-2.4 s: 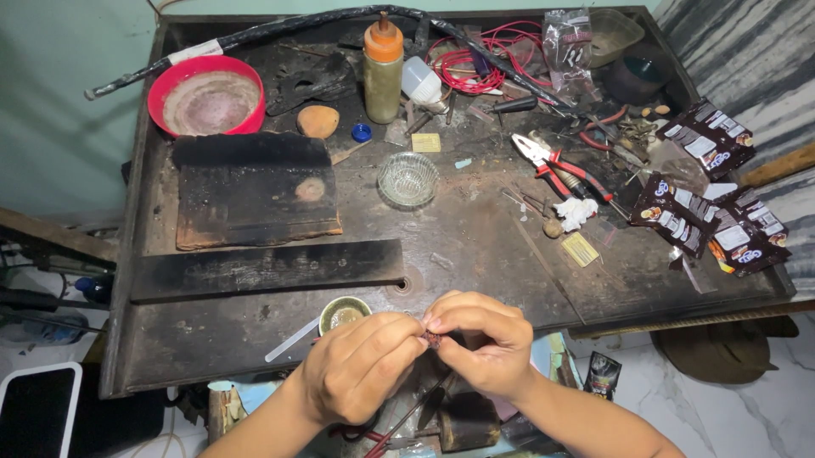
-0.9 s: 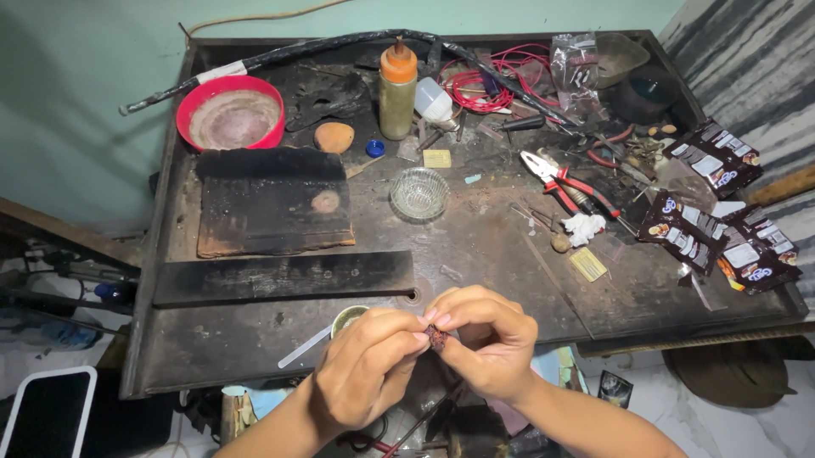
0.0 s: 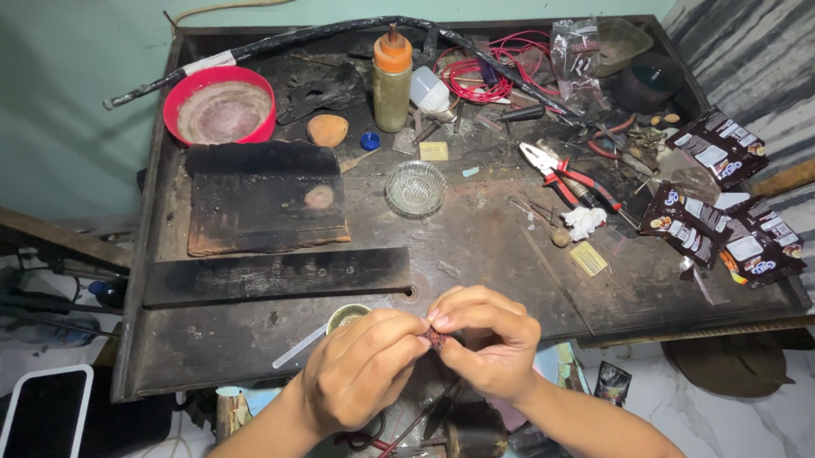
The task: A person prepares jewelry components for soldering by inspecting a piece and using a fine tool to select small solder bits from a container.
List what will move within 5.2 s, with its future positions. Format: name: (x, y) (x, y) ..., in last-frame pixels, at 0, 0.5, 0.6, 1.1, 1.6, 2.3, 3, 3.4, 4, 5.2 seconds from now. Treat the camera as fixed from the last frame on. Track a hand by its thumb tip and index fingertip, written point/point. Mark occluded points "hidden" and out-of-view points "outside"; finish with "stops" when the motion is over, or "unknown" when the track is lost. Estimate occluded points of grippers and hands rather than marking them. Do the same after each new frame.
small copper-colored jewelry piece: (434, 337) (433, 340) (433, 341) (435, 342) (433, 337) (433, 336) (436, 328) (444, 321) (455, 336) (456, 324)
small green cup of solder bits: (352, 324) (352, 324) (352, 324) (352, 324) (352, 324) (352, 324) (352, 324) (352, 324) (373, 329) (384, 332)
left hand: (416, 354)/(419, 341) (413, 355)/(417, 342) (413, 354)/(417, 343) (413, 359)/(416, 343) (415, 355)/(416, 338) (415, 350)/(417, 336) (415, 337)/(411, 325) (387, 350)/(346, 324) (385, 363)/(367, 323) (376, 360)/(348, 320)
right hand: (434, 334)/(440, 327) (434, 337)/(437, 330) (433, 337)/(436, 330) (430, 336)/(440, 332) (428, 336)/(441, 329) (429, 332)/(439, 328) (434, 326)/(442, 320) (442, 319)/(452, 314) (445, 334)/(460, 325) (456, 323)/(466, 317)

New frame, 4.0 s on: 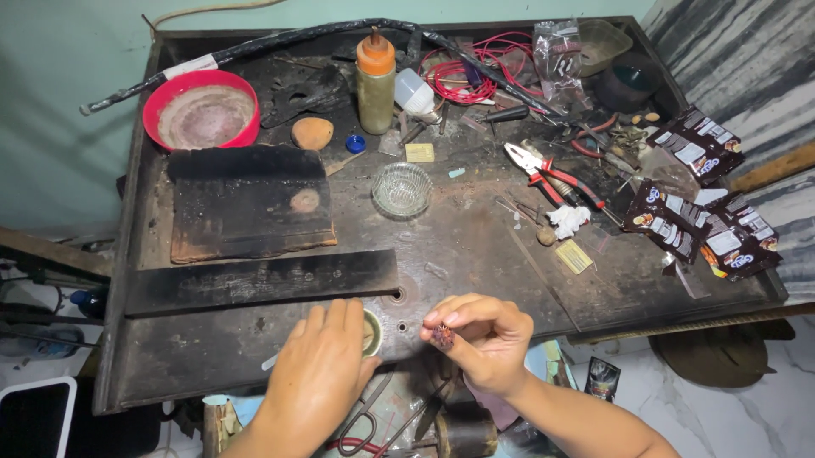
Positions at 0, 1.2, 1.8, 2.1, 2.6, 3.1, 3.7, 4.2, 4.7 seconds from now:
small copper-colored jewelry piece: (442, 337) (443, 324) (442, 314) (441, 312) (445, 313) (446, 319) (451, 325) (446, 309) (430, 312)
thin red-handled pick: (308, 352) (308, 352) (364, 343) (364, 345) (362, 343) (357, 339) (360, 337) (352, 338) (336, 333)
left hand: (375, 365)/(356, 326) (366, 362)/(337, 323) (341, 352)/(343, 343) (342, 352)/(344, 353) (341, 353)/(345, 355) (338, 351)/(342, 355) (340, 350)/(344, 352) (339, 348)/(340, 353) (339, 345)/(340, 347)
right hand: (432, 335)/(447, 325) (443, 323)/(452, 317) (444, 313)/(455, 301) (441, 312)/(462, 299) (448, 313)/(455, 310) (442, 317)/(455, 313) (446, 328)/(462, 317) (446, 309)/(450, 301) (433, 321)/(432, 304)

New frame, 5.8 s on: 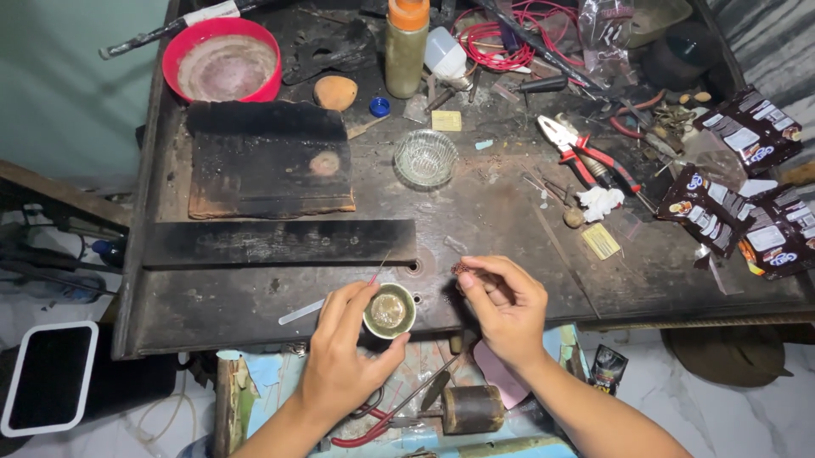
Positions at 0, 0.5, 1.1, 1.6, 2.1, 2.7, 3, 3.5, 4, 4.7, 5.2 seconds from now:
small copper-colored jewelry piece: (460, 270) (461, 269) (459, 271) (456, 274) (444, 283) (444, 286) (444, 289) (438, 288) (433, 291) stops
thin red-handled pick: (376, 277) (376, 279) (376, 282) (375, 280) (360, 305) (356, 297) (362, 296) (378, 303) stops
left hand: (403, 332)/(377, 287) (404, 337)/(379, 291) (406, 335)/(379, 295) (415, 334)/(381, 291) (348, 309)/(365, 300) (344, 306)/(352, 304) (345, 300)/(354, 301) (365, 307)/(368, 305) stops
right hand: (464, 278)/(464, 264) (466, 278)/(466, 263) (463, 279)/(464, 265) (461, 282)/(461, 269) (451, 291)/(449, 278) (449, 293)/(445, 279) (451, 290)/(447, 283) (441, 296)/(438, 278) (437, 298)/(433, 284) stops

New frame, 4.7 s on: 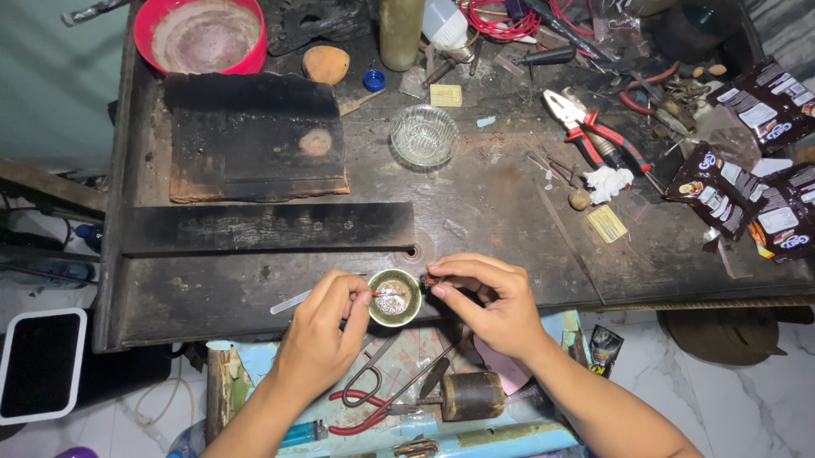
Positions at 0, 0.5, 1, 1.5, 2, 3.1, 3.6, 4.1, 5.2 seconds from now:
small copper-colored jewelry piece: (430, 281) (429, 282) (428, 286) (424, 304) (424, 316) (424, 320) (425, 315) (432, 290) (427, 314)
thin red-handled pick: (378, 294) (376, 292) (380, 297) (375, 309) (383, 319) (390, 325) (378, 320) (372, 290) (387, 319)
left hand: (365, 296)/(368, 297) (364, 295)/(368, 297) (367, 298)/(370, 303) (356, 312)/(362, 311) (366, 326)/(370, 319) (375, 332)/(379, 323) (363, 322)/(368, 323) (359, 295)/(361, 298) (373, 328)/(377, 319)
right hand: (435, 288)/(432, 274) (434, 291)/(430, 275) (432, 293)/(430, 278) (429, 308)/(424, 297) (435, 315)/(424, 309) (435, 317)/(416, 312) (436, 311)/(416, 309) (444, 287)/(431, 279) (439, 309)/(423, 305)

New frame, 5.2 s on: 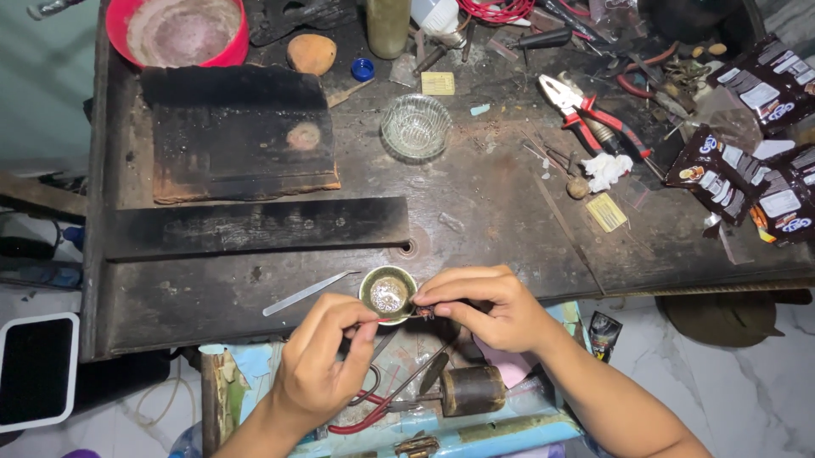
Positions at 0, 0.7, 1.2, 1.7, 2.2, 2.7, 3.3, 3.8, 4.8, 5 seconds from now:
small copper-colored jewelry piece: (424, 312) (424, 314) (424, 314) (428, 293) (428, 285) (428, 293) (427, 303) (427, 303) (428, 294) (428, 294)
thin red-handled pick: (383, 319) (389, 323) (389, 324) (369, 299) (369, 294) (376, 308) (389, 312) (391, 313) (374, 294) (374, 294)
left hand: (368, 330)/(373, 320) (373, 332)/(379, 320) (374, 333)/(378, 324) (356, 304)/(358, 308) (356, 298)/(358, 301) (363, 317)/(364, 308) (374, 326)/(376, 312) (375, 326)/(377, 314) (360, 300)/(363, 302) (361, 301)/(364, 301)
right hand: (437, 306)/(420, 302) (436, 309)/(417, 305) (435, 310)/(416, 306) (440, 292)/(430, 284) (436, 292)/(436, 277) (434, 304)/(434, 285) (431, 312)/(433, 295) (431, 314)/(433, 297) (434, 302)/(433, 285) (434, 301)/(432, 286)

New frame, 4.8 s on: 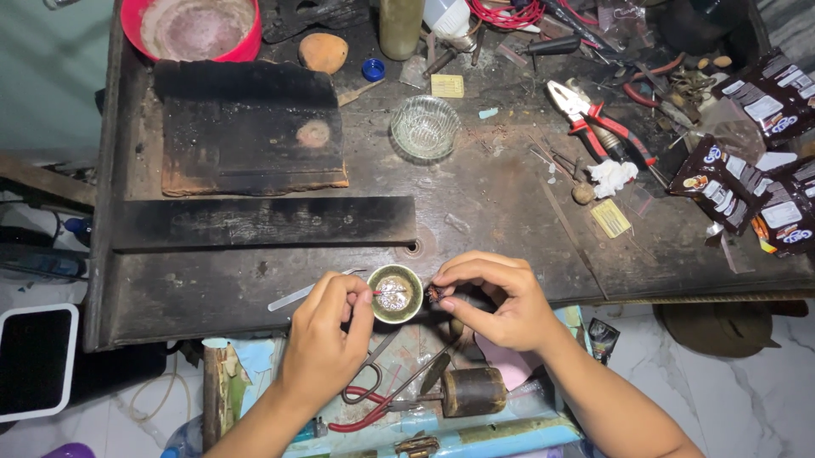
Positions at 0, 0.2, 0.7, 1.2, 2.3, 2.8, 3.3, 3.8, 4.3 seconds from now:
thin red-handled pick: (378, 293) (378, 292) (380, 298) (394, 310) (374, 286) (376, 288) (378, 293) (380, 295) (381, 302)
left hand: (365, 297)/(367, 300) (366, 299)/(368, 299) (364, 303)/(371, 304) (380, 322)/(381, 311) (362, 293)/(364, 294) (365, 294)/(367, 295) (365, 298)/(367, 300) (368, 298)/(369, 302) (365, 303)/(371, 308)

